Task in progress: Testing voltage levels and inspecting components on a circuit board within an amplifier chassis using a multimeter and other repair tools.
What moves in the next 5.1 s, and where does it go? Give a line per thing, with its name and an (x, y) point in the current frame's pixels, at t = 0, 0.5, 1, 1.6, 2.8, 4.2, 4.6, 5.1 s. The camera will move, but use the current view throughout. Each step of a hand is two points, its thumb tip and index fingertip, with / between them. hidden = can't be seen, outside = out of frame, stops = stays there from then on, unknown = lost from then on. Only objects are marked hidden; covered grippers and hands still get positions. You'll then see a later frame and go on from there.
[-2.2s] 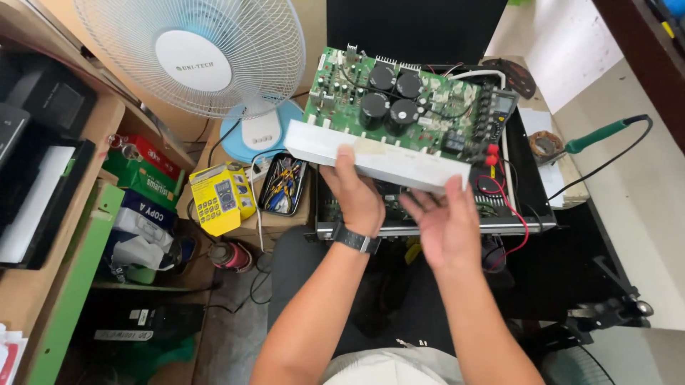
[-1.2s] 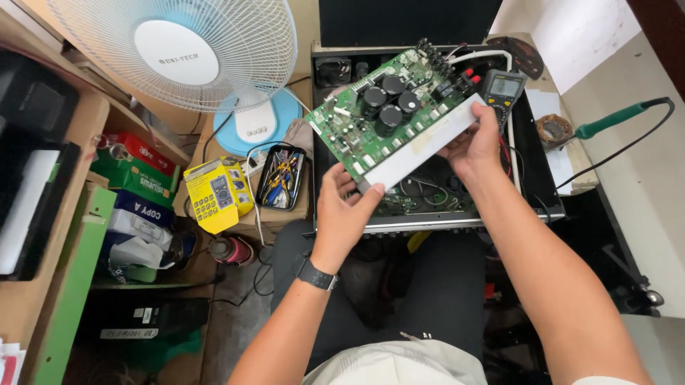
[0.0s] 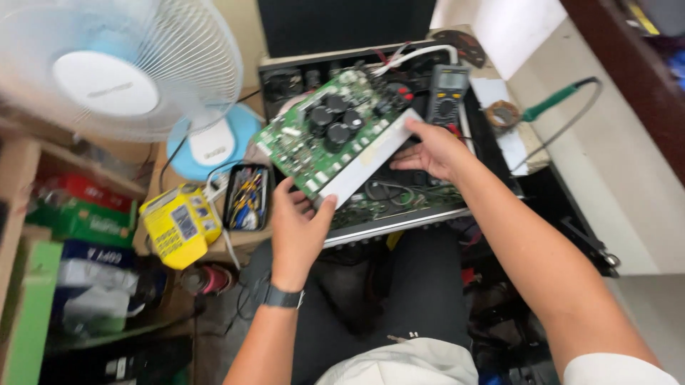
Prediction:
red multimeter probe with lead: hidden hidden hidden (439, 244) (392, 239) (377, 208) stops
black multimeter probe with lead: hidden hidden hidden (505, 210) (490, 200) (457, 106) (458, 100) (451, 100)
left hand: (334, 198)/(290, 182) (362, 223)/(358, 216) (470, 261)/(468, 259) (447, 245)/(457, 247) (394, 249)/(403, 239) (385, 210)/(388, 215) stops
right hand: (405, 117)/(408, 130) (518, 160)/(509, 164) (482, 230)/(482, 230) (508, 216)/(479, 208) (483, 193)/(470, 190) (445, 111)/(451, 114) (444, 113)/(448, 115) (446, 113)/(446, 116)

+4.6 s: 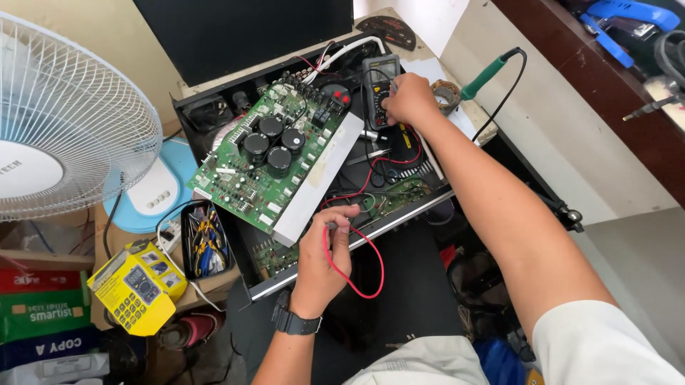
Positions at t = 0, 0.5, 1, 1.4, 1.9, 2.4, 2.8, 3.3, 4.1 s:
red multimeter probe with lead: (335, 226) (336, 224) (336, 226) (255, 228) (264, 222) (234, 215) (198, 222) (206, 205) (210, 201)
black multimeter probe with lead: (395, 87) (388, 88) (410, 87) (385, 160) (375, 57) (346, 113) (314, 174) (290, 184) (287, 187)
left hand: (342, 225)/(347, 229) (344, 224)/(348, 227) (346, 222)/(348, 222) (268, 228)/(266, 220) (279, 222)/(278, 213) (255, 207)/(248, 202) (211, 213)/(208, 208) (216, 202)/(205, 192) (220, 199)/(212, 195)
right hand: (384, 102)/(389, 104) (386, 103)/(387, 106) (398, 78)/(396, 91) (370, 155)/(360, 145) (355, 83)/(356, 63) (367, 60)/(372, 45) (300, 190)/(289, 173) (278, 191)/(266, 191) (279, 188)/(268, 192)

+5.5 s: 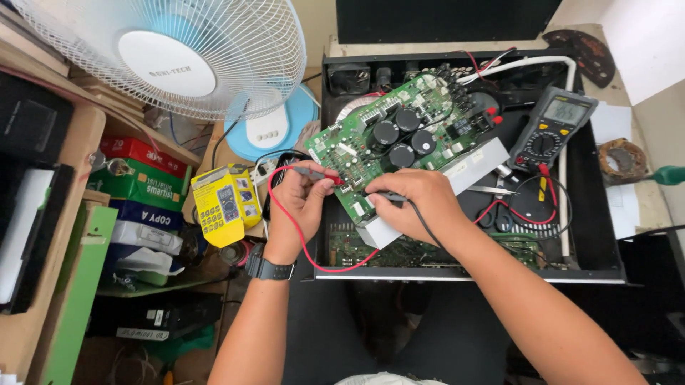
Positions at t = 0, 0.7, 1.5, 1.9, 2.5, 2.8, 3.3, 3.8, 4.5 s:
left hand: (326, 178)/(321, 171) (326, 178)/(320, 170) (325, 178)/(319, 170) (324, 178)/(317, 169) (324, 177)/(316, 168) (324, 177)/(316, 169) (319, 178)/(310, 169) (316, 177)/(306, 167) (320, 178)/(311, 169)

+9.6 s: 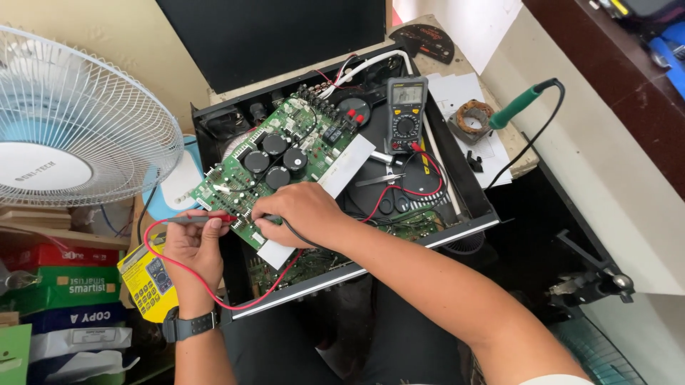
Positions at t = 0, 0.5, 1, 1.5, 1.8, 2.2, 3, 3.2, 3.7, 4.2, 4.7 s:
black multimeter probe with lead: (269, 218) (268, 218) (269, 217) (277, 214) (276, 213) (277, 212) (282, 212) (281, 212) (279, 212) (272, 215) (270, 215)

